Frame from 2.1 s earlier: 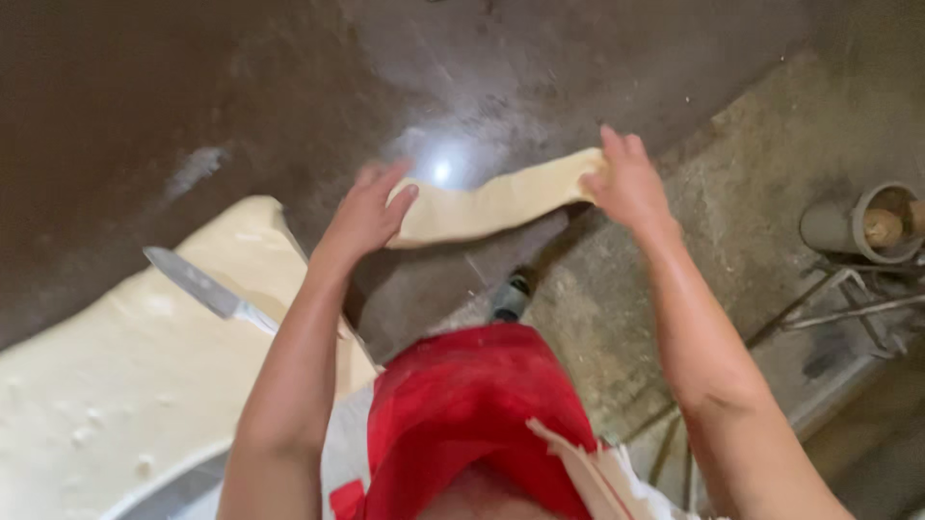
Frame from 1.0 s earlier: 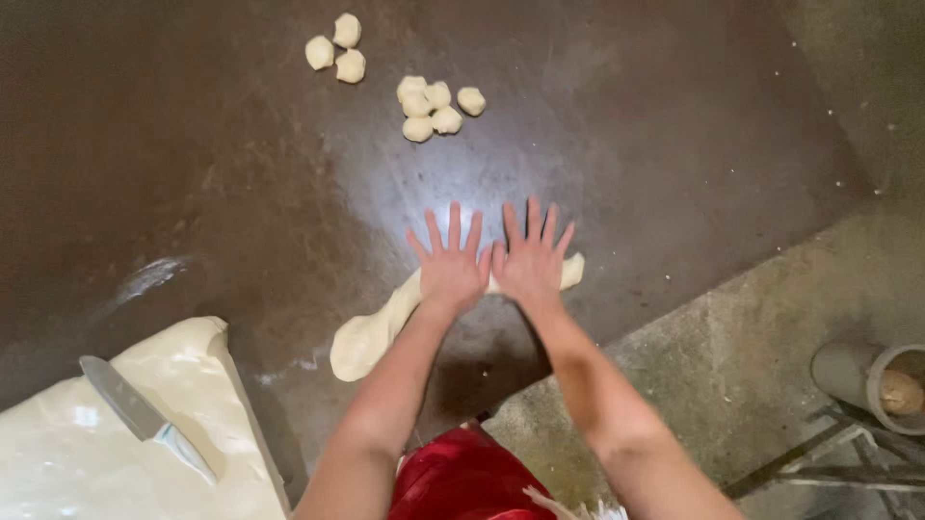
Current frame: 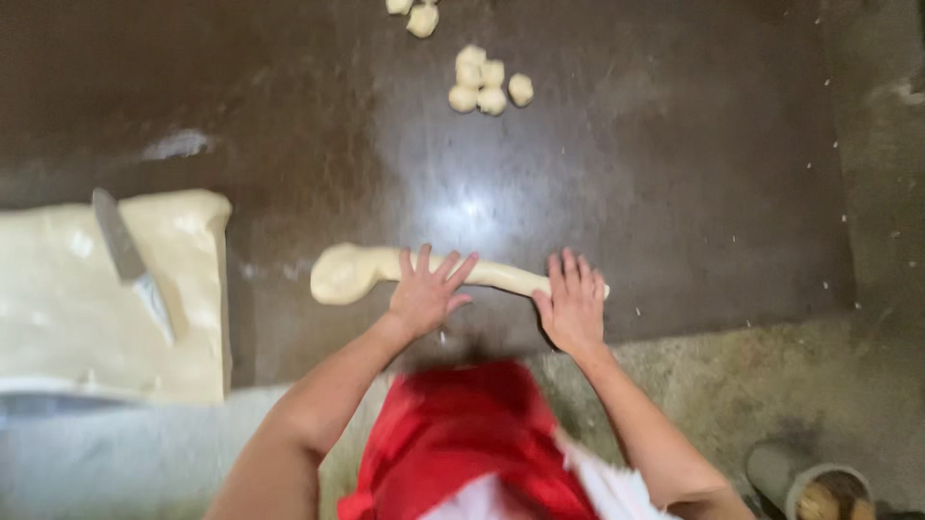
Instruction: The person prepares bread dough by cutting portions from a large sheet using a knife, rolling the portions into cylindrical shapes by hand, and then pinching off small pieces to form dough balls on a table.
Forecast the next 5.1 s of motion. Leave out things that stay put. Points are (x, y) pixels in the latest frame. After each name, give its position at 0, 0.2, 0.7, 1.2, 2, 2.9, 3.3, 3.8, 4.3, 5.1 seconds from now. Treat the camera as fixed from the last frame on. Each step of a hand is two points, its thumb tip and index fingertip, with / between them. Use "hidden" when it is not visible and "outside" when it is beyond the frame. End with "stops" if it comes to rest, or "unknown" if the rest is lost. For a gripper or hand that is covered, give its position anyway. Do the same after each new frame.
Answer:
long strip of dough: (455, 270) (446, 278) (386, 312) (378, 293) (384, 304) (371, 294) (385, 303) (388, 301) (367, 292) (383, 282)
left hand: (467, 289)/(469, 243) (453, 289)/(450, 261) (514, 299)/(507, 250) (476, 313)/(486, 299) (485, 290)/(473, 245) (454, 311)/(456, 248) (496, 313)/(474, 240) (488, 278)/(453, 223) (461, 283)/(463, 267) (482, 293)/(479, 250)
right hand: (537, 288)/(556, 250) (564, 304)/(562, 279) (508, 265)/(512, 255) (495, 277)/(504, 291) (484, 258)/(487, 252) (471, 270)/(481, 260) (524, 249)/(522, 243) (479, 233)/(479, 224) (472, 245)/(484, 259) (476, 242)/(479, 243)

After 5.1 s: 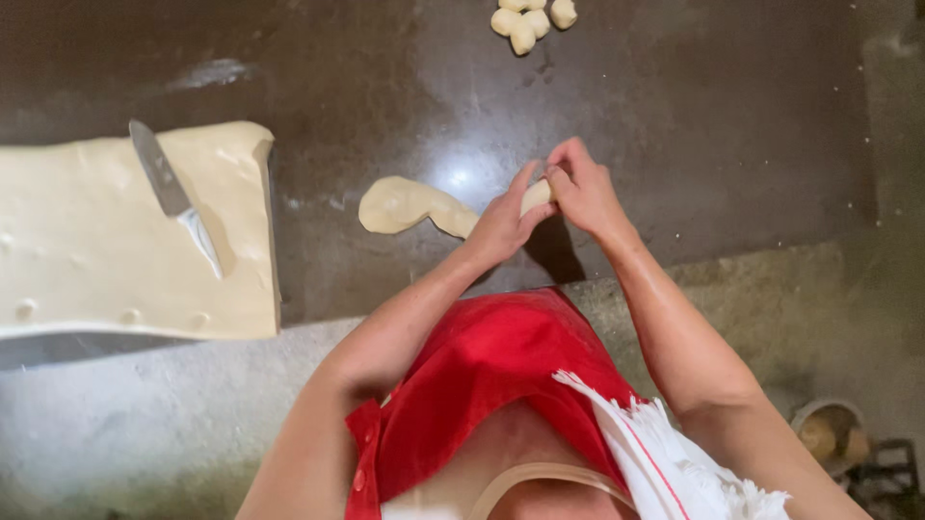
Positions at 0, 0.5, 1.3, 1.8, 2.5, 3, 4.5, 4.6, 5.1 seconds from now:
long strip of dough: (451, 217) (462, 216) (430, 203) (414, 217) (449, 205) (411, 221) (393, 211) (390, 213) (387, 225)
left hand: (549, 223)/(542, 184) (554, 212)/(551, 205) (519, 214)/(523, 167) (505, 225)/(513, 167) (559, 214)/(563, 192) (510, 212)/(500, 166) (475, 205)/(476, 188) (478, 209)/(481, 194) (473, 236)/(483, 209)
right hand: (547, 171)/(547, 174) (550, 166)/(563, 177) (521, 175)/(524, 185) (513, 182)/(524, 184) (526, 189)/(535, 185) (515, 169)/(515, 170) (475, 172)/(486, 181) (483, 172)/(490, 183) (485, 226)/(503, 216)

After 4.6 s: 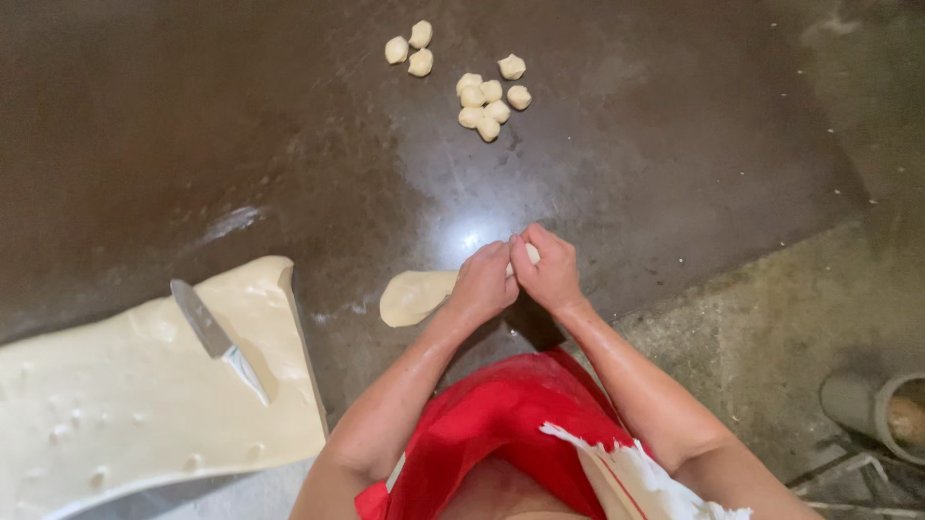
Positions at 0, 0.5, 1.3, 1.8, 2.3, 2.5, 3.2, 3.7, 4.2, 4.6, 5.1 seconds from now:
long strip of dough: (438, 289) (435, 297) (444, 284) (449, 285) (439, 287) (436, 289) (433, 282) (431, 283) (434, 293) (442, 287) (497, 280)
small dough ball: hidden hidden hidden (537, 160) (500, 45) stops
small dough ball: hidden hidden hidden hidden hidden (517, 275) (495, 128) (491, 138) stops
small dough ball: hidden hidden hidden hidden hidden hidden hidden (507, 267) (510, 147) (520, 140) (520, 140)
left hand: (515, 269)/(515, 255) (516, 294)/(520, 268) (513, 292)/(519, 282) (499, 295)/(501, 242) (494, 283)/(503, 262) (504, 289)/(506, 280) (498, 278)/(503, 245) (496, 278)/(502, 270) (491, 298)/(486, 240) (498, 291)/(487, 245) (502, 279)/(507, 258)
right hand: (514, 238)/(522, 246) (523, 278)/(537, 265) (523, 264)/(527, 271) (509, 244)/(524, 231) (499, 256)/(505, 256) (510, 258)/(514, 265) (498, 248)/(495, 246) (499, 252)/(506, 259) (501, 241)/(514, 232) (492, 256)/(498, 258) (503, 246)/(512, 253)

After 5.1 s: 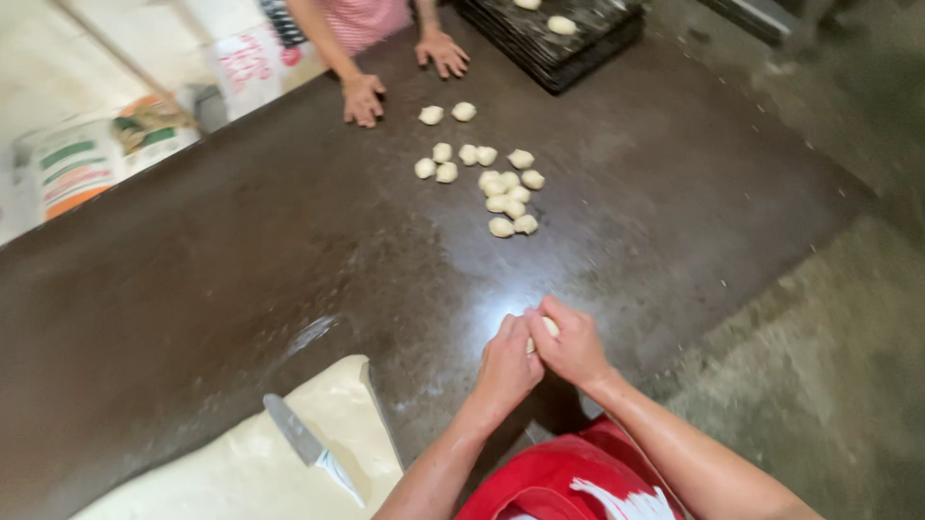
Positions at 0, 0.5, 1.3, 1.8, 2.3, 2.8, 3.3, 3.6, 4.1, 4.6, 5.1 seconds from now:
long strip of dough: (529, 347) (546, 321) (525, 353) (561, 300) (560, 319) (596, 310) (546, 340) (539, 345) (533, 368) (540, 372) (549, 339)
left hand: (533, 345)/(533, 325) (567, 335)/(563, 322) (559, 309)/(552, 294) (571, 319)/(563, 298) (577, 328)/(554, 288) (605, 308)/(603, 297) (557, 359)/(534, 306) (538, 376)/(499, 330) (537, 387)/(505, 329) (521, 380)/(513, 363) (551, 354)/(543, 319)
right hand: (527, 315)/(536, 318) (565, 336)/(569, 324) (548, 287)/(554, 290) (558, 311)/(553, 295) (568, 294)/(569, 291) (595, 277)/(599, 281) (563, 199)/(565, 187) (567, 337)/(550, 296) (545, 383)/(518, 338) (556, 377)/(554, 353) (552, 354)/(548, 322)

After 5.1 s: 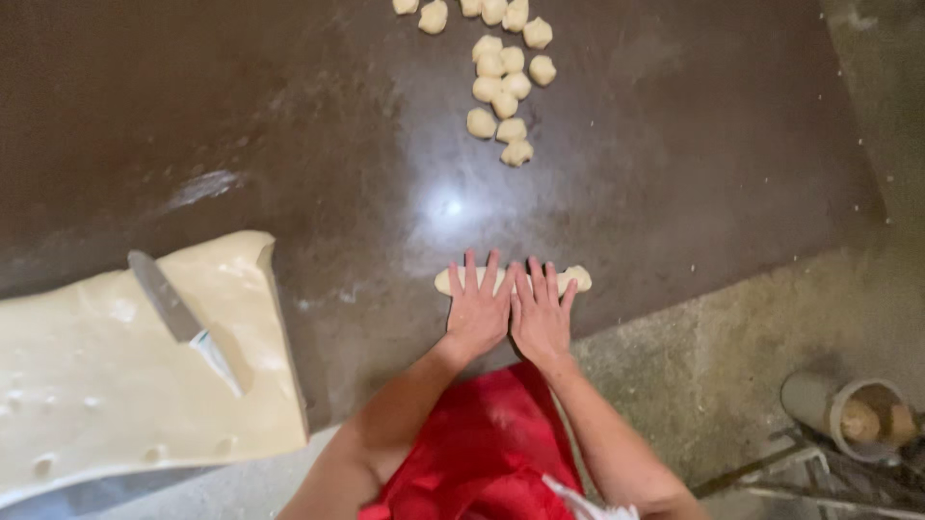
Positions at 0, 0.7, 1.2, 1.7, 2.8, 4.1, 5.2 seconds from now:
long strip of dough: (513, 280) (533, 271) (531, 244) (527, 288) (541, 287) (513, 273) (526, 277)
small dough ball: hidden hidden hidden hidden (552, 195) (532, 179) (532, 179)
left hand: (509, 297)/(515, 258) (543, 300)/(546, 261) (536, 250)/(526, 209) (579, 288)/(558, 232) (572, 303)/(563, 257) (534, 286)/(510, 222) (545, 287)/(498, 223)
right hand: (510, 296)/(518, 262) (556, 280)/(552, 249) (555, 255)/(551, 218) (573, 245)/(571, 242) (580, 244)/(581, 229) (521, 249)/(523, 244) (529, 259)/(522, 253)

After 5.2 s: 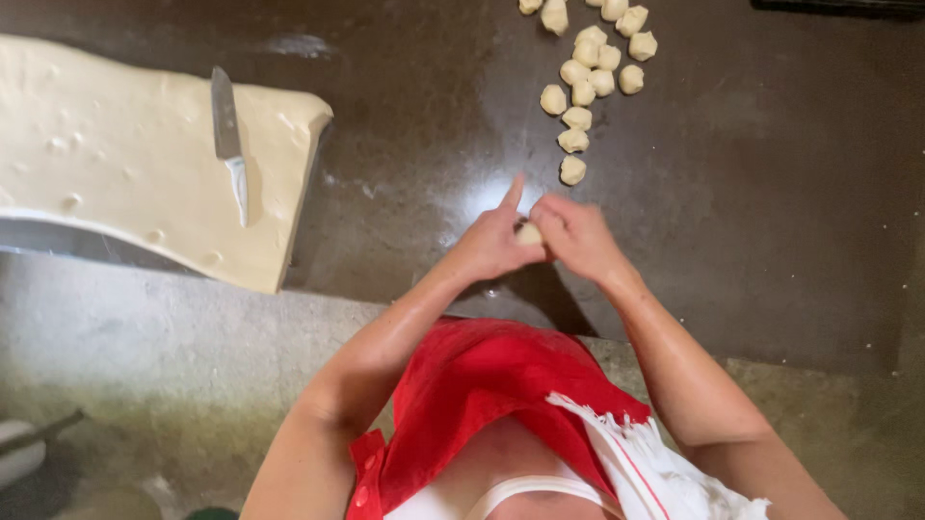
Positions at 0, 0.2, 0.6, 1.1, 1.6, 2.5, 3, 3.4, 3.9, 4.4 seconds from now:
long strip of dough: (528, 233) (540, 220) (566, 247) (536, 247) (508, 222) (588, 275) (512, 262) (527, 206) (559, 253) (533, 219)
left hand: (540, 250)/(524, 177) (545, 242)/(538, 190) (573, 258)/(577, 245) (553, 272)/(553, 221) (518, 244)/(514, 164) (563, 276)/(569, 265) (538, 292)/(540, 252) (567, 169)/(562, 129) (559, 269)/(558, 211) (527, 231)/(524, 214)
right hand: (537, 212)/(533, 209) (547, 201)/(548, 207) (580, 210)/(589, 223) (566, 157)/(574, 131) (517, 197)/(514, 202) (563, 210)/(571, 210) (624, 255)/(632, 237) (663, 335)/(671, 305) (571, 237)/(566, 241) (527, 190)/(535, 206)

